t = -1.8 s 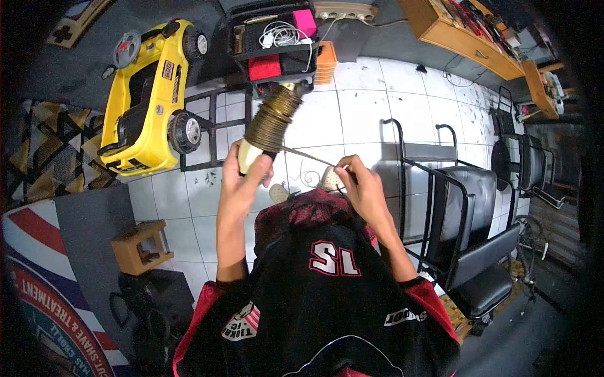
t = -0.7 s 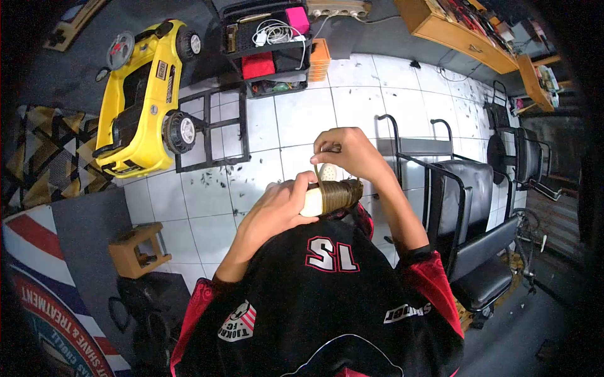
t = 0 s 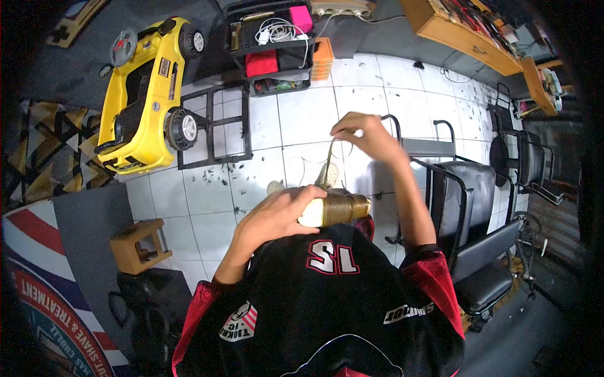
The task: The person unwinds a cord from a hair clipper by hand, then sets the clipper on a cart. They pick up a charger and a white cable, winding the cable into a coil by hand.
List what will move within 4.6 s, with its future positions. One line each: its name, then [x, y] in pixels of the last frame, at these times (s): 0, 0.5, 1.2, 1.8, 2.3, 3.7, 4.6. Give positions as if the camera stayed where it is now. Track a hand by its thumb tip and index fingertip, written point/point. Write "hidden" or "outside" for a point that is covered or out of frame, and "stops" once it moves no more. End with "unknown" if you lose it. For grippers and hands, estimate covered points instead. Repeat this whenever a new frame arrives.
cream and black hair clipper: [333, 209] [328, 183] [319, 168] [315, 169] [271, 138] [332, 205] [332, 208]
olive-brown cord: [332, 196] [334, 180] [326, 165] [321, 168] [277, 150] [324, 200] [329, 200]
left hand: [317, 233]/[318, 194] [318, 218]/[293, 173] [316, 201]/[287, 164] [308, 206]/[302, 168] [265, 160]/[274, 155] [324, 227]/[318, 198] [318, 226]/[319, 200]
right hand: [341, 140]/[333, 133] [325, 183]/[318, 164] [318, 192]/[312, 182] [304, 196]/[310, 194] [317, 177]/[320, 170] [308, 174]/[314, 165] [336, 124]/[330, 114]

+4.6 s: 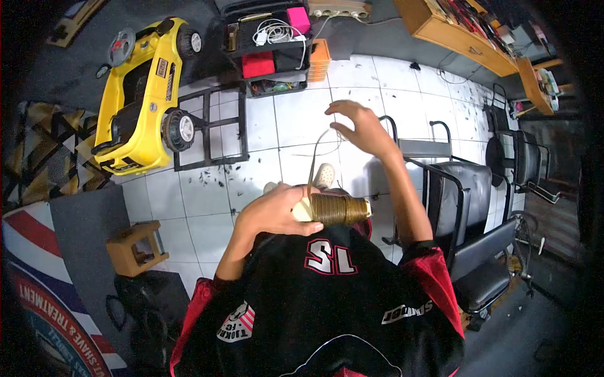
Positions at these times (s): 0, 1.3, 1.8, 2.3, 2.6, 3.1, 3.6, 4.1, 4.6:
cream and black hair clipper: [331, 208] [339, 213] [338, 206] [338, 206] [333, 200] [338, 191] [333, 175] [316, 168] [329, 203]
olive-brown cord: [328, 200] [322, 199] [327, 192] [323, 191] [322, 191] [326, 183] [334, 175] [322, 167] [318, 193]
left hand: [318, 226]/[318, 200] [319, 235]/[312, 186] [324, 228]/[320, 191] [323, 235]/[314, 193] [326, 223]/[304, 177] [322, 220]/[315, 184] [318, 209]/[316, 166] [308, 202]/[284, 148] [312, 233]/[303, 189]
right hand: [335, 124]/[329, 114] [309, 157]/[313, 166] [319, 144]/[322, 157] [309, 144]/[310, 155] [305, 151]/[306, 159] [311, 141]/[311, 152] [303, 156]/[300, 156] [317, 180]/[306, 165] [308, 154]/[305, 153]

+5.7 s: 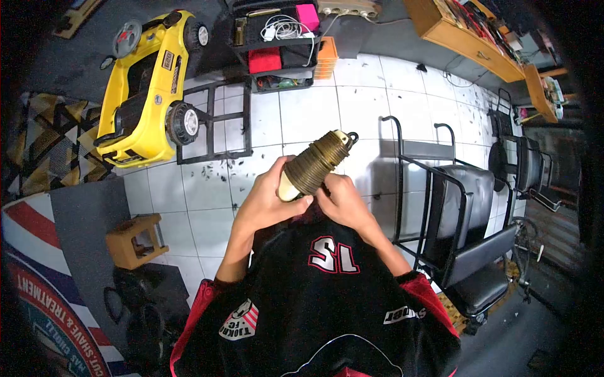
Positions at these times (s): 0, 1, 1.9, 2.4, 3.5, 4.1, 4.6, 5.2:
cream and black hair clipper: [314, 166] [305, 157] [307, 163] [338, 204] [332, 172] [284, 141] [300, 151] [318, 185]
olive-brown cord: [316, 165] [307, 158] [311, 168] [326, 183] [335, 169] [294, 160] [304, 163] [320, 186]
left hand: [311, 198]/[298, 161] [296, 187]/[296, 159] [305, 190]/[293, 155] [328, 226]/[317, 184] [325, 187]/[321, 178] [265, 144]/[286, 154] [300, 167]/[296, 154] [322, 199]/[317, 175]
right hand: [317, 188]/[319, 185] [312, 185]/[308, 197] [315, 190]/[320, 203] [319, 130]/[323, 130] [334, 182]/[332, 179] [336, 187]/[335, 192] [317, 191]/[317, 198] [331, 176]/[330, 181]

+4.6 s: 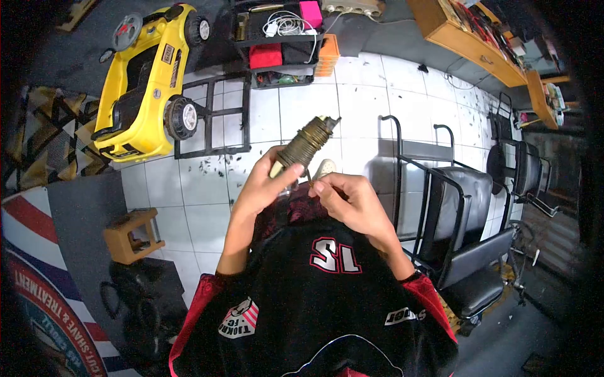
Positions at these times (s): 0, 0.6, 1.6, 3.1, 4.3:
cream and black hair clipper: [301, 150] [318, 185] [332, 196] [299, 147] [321, 192]
olive-brown cord: [305, 162] [321, 187] [327, 191] [307, 154] [329, 188]
left hand: [301, 166]/[296, 153] [321, 199]/[316, 174] [325, 212]/[324, 181] [305, 176]/[279, 138] [327, 205]/[318, 173]
right hand: [317, 191]/[317, 198] [333, 177]/[331, 182] [334, 163]/[331, 156] [333, 175]/[333, 168] [342, 202]/[338, 201]

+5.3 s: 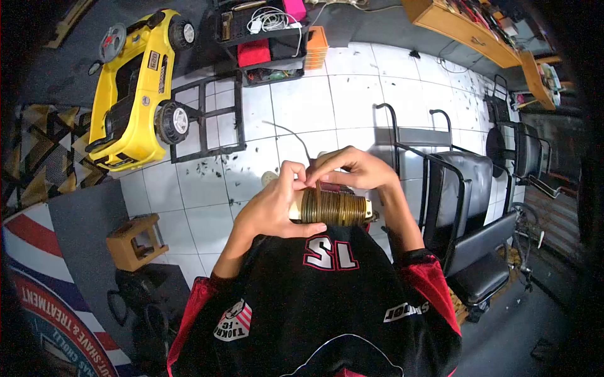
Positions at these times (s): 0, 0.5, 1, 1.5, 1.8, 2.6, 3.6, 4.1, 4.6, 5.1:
cream and black hair clipper: [330, 207] [320, 188] [297, 161] [262, 149] [263, 149] [295, 177] [321, 203] [317, 203] [271, 157] [250, 151]
olive-brown cord: [324, 198] [323, 187] [302, 160] [269, 160] [272, 160] [286, 178] [313, 196] [317, 194] [283, 161] [264, 153]
left hand: [321, 228]/[304, 178] [315, 213]/[303, 172] [294, 180]/[280, 152] [264, 176]/[255, 147] [274, 177]/[254, 141] [300, 202]/[286, 167] [316, 221]/[306, 180] [311, 222]/[308, 187] [276, 181]/[251, 148] [241, 162]/[254, 153]
right hand: [323, 182]/[310, 183] [312, 182]/[307, 170] [306, 175]/[304, 174] [294, 192]/[291, 196] [292, 191]/[289, 198] [299, 194]/[284, 192] [304, 141]/[305, 156] [305, 148]/[307, 154] [307, 176]/[305, 177] [311, 179]/[309, 185]

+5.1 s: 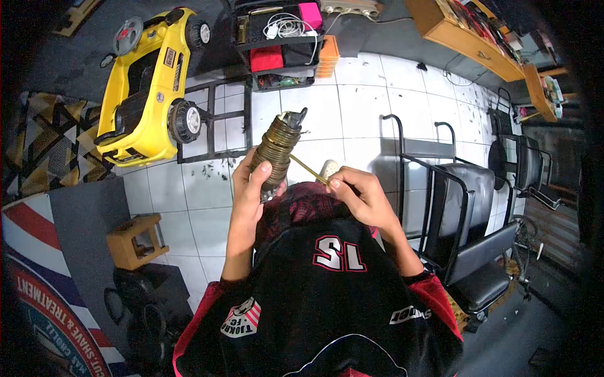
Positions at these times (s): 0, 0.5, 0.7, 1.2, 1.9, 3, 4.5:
cream and black hair clipper: [277, 152] [306, 158] [315, 168] [334, 204] [334, 198] [272, 156] [322, 195]
olive-brown cord: [289, 155] [313, 164] [318, 175] [335, 197] [334, 196] [286, 154] [323, 190]
left hand: [269, 162]/[279, 154] [310, 178]/[295, 148] [316, 186]/[304, 153] [332, 220]/[327, 190] [330, 215]/[328, 179] [253, 157]/[273, 154] [318, 212]/[318, 176]
right hand: [334, 182]/[331, 188] [320, 192]/[317, 207] [313, 213]/[311, 217] [342, 146]/[329, 159] [325, 174]/[322, 171] [340, 185]/[332, 188] [316, 157]/[325, 159]

